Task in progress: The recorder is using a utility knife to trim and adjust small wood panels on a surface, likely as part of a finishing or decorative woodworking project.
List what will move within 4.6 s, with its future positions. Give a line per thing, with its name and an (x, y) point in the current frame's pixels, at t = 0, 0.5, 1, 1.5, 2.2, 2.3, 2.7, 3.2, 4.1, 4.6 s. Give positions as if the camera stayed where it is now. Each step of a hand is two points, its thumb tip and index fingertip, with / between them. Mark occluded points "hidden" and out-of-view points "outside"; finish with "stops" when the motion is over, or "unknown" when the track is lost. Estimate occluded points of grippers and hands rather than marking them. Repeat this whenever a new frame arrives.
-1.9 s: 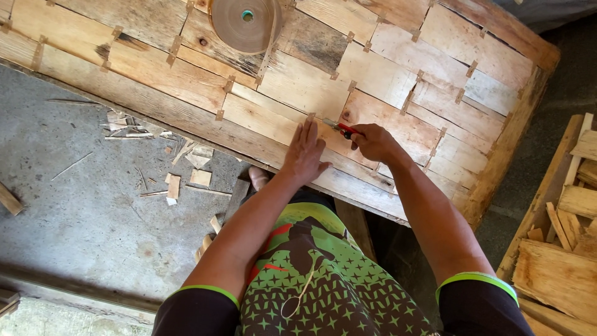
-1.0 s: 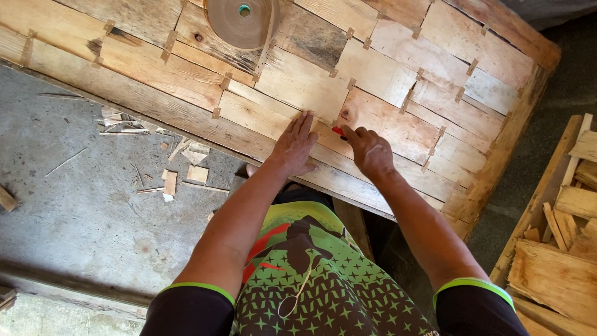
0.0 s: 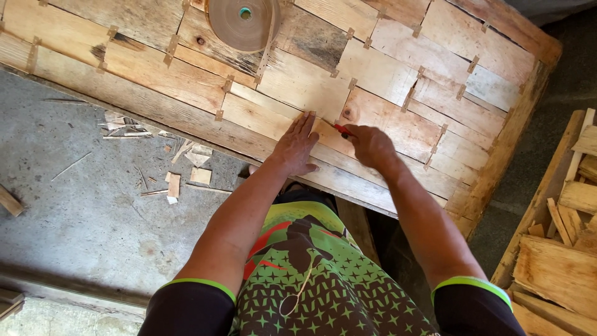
red utility knife: (342, 130) (348, 123) (340, 132) (346, 124) (345, 92) (337, 87) (332, 84) (333, 81) (338, 81) (335, 86)
left hand: (316, 169)/(313, 134) (315, 170)/(314, 135) (315, 169)/(312, 134) (314, 168)/(312, 135) (315, 165)/(310, 131) (316, 164)/(309, 130) (316, 151)/(308, 120) (305, 129)/(277, 96) (260, 84)/(255, 83) (269, 56)/(263, 46)
right hand: (352, 137)/(347, 128) (357, 126)/(348, 124) (355, 143)/(347, 126) (354, 127)/(347, 125) (341, 102)/(346, 98) (329, 99)/(330, 102) (323, 92)/(324, 91) (325, 93)/(324, 93) (330, 93)/(329, 92) (328, 97)/(327, 95)

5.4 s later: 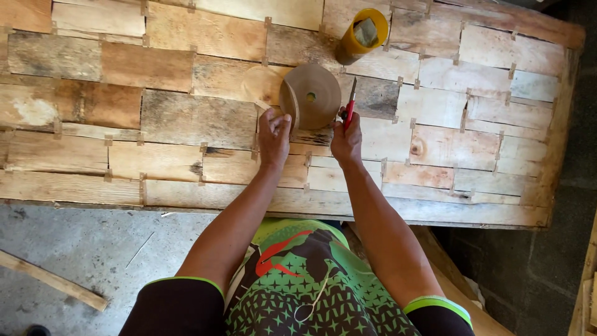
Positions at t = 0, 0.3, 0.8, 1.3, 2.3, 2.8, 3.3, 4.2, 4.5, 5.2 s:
red utility knife: (349, 112) (338, 107) (295, 95) (391, 169) (384, 171) (386, 170) (379, 153) (352, 126) stops
roll of brown paper tape: (310, 96) (304, 88) (275, 55) (275, 47) stops
left hand: (289, 116)/(273, 109) (270, 101)/(262, 100) (229, 41)/(229, 48) (327, 185)/(330, 147) (330, 154)/(327, 119) (333, 158)/(327, 125) (340, 159)/(334, 130) (342, 156)/(336, 129) (342, 156)/(337, 128) (344, 163)/(338, 131)
right hand: (339, 122)/(342, 111) (329, 118)/(333, 107) (289, 109)/(290, 90) (378, 171)/(381, 169) (372, 173)/(379, 171) (374, 170)/(378, 170) (378, 158)/(376, 153) (351, 135)/(355, 119) stops

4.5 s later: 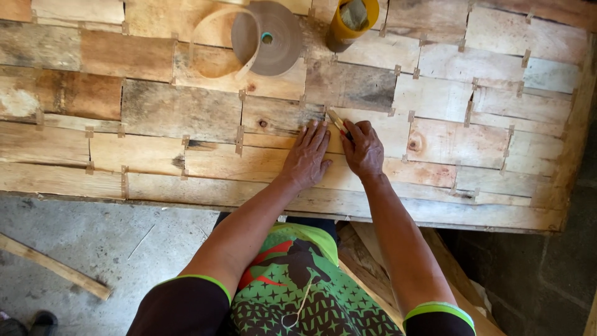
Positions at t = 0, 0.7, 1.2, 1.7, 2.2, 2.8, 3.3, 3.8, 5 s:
red utility knife: (342, 128) (344, 129) (343, 130) (342, 131) (343, 133) (343, 134) (344, 133) (344, 136) (346, 141)
left hand: (333, 160)/(328, 130) (334, 168)/(328, 133) (333, 171)/(328, 134) (337, 172)/(330, 134) (337, 169)/(329, 132) (337, 169)/(330, 131) (337, 171)/(327, 132) (337, 170)/(324, 131) (331, 162)/(323, 129)

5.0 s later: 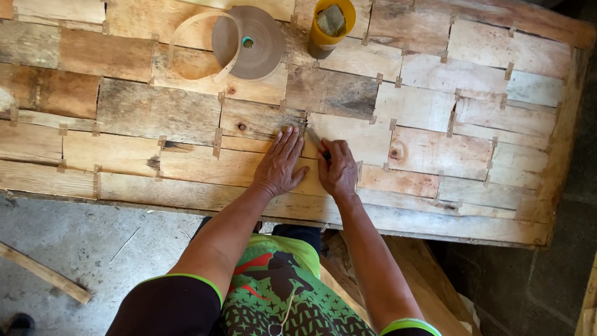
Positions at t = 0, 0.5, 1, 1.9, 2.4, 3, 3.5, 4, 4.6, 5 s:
red utility knife: (322, 148) (335, 143) (332, 142) (314, 145) (314, 149) (315, 167) (326, 168) (330, 166) (345, 151) (345, 151)
left hand: (308, 168)/(301, 136) (312, 133)/(298, 107) (285, 119)/(287, 118) (289, 131)/(291, 131) (291, 133)/(290, 130) (266, 157)/(272, 158) (264, 199)/(264, 199) (279, 140)/(281, 138) (220, 245)/(213, 253) (247, 227)/(227, 228)
right hand: (321, 154)/(324, 139) (334, 145)/(341, 134) (333, 144)/(341, 134) (330, 146)/(337, 136) (327, 145)/(331, 134) (325, 148)/(326, 136) (332, 139)/(327, 133) (333, 140)/(331, 132) (325, 127)/(331, 104) (299, 154)/(292, 125)

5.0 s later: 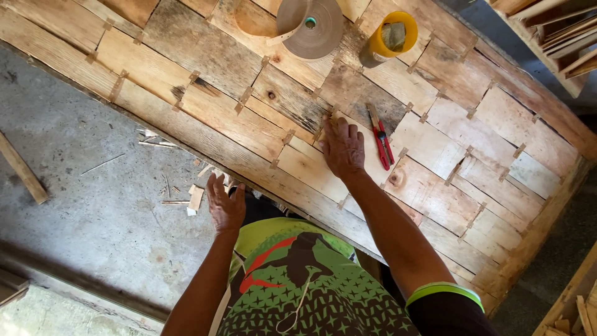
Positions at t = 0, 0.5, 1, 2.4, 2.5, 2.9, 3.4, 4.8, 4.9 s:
red utility knife: (381, 139) (381, 139) (381, 139) (394, 134) (387, 130) (231, 124) (249, 123) (286, 129) (288, 126)
left hand: (242, 184)/(223, 177) (274, 176)/(254, 154) (296, 210)/(295, 187) (234, 111)/(206, 79) (231, 111)/(200, 82) (221, 116)/(198, 79) (194, 116)/(173, 81) (263, 132)/(257, 93) (254, 123)/(240, 86)
right hand: (322, 143)/(329, 114) (322, 138)/(333, 110) (306, 155)/(308, 125) (400, 151)/(415, 147) (395, 148)/(413, 144) (274, 147)/(285, 133) (283, 151)/(294, 146) (297, 152)/(305, 151) (298, 152)/(305, 151)

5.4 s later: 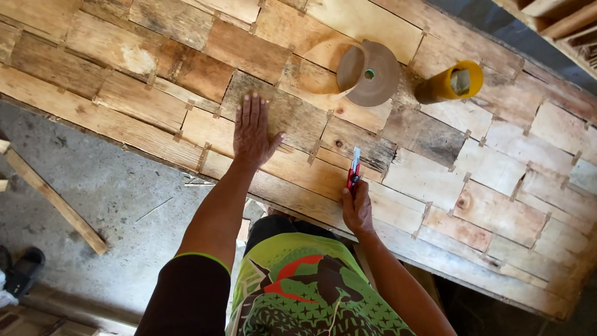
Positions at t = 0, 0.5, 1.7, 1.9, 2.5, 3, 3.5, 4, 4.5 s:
red utility knife: (354, 176) (356, 177) (304, 110) (300, 105) (302, 103) stops
left hand: (284, 131)/(260, 100) (296, 130)/(292, 92) (252, 84)/(232, 48) (247, 61)/(227, 21) (256, 55)/(240, 12) (256, 95)/(268, 56) (214, 37)/outside (189, 28)/outside (215, 59)/(194, 30)
right hand: (346, 189)/(351, 185) (350, 190)/(354, 185) (297, 121)/(308, 113) (293, 117)/(306, 109) (296, 116)/(308, 109) stops

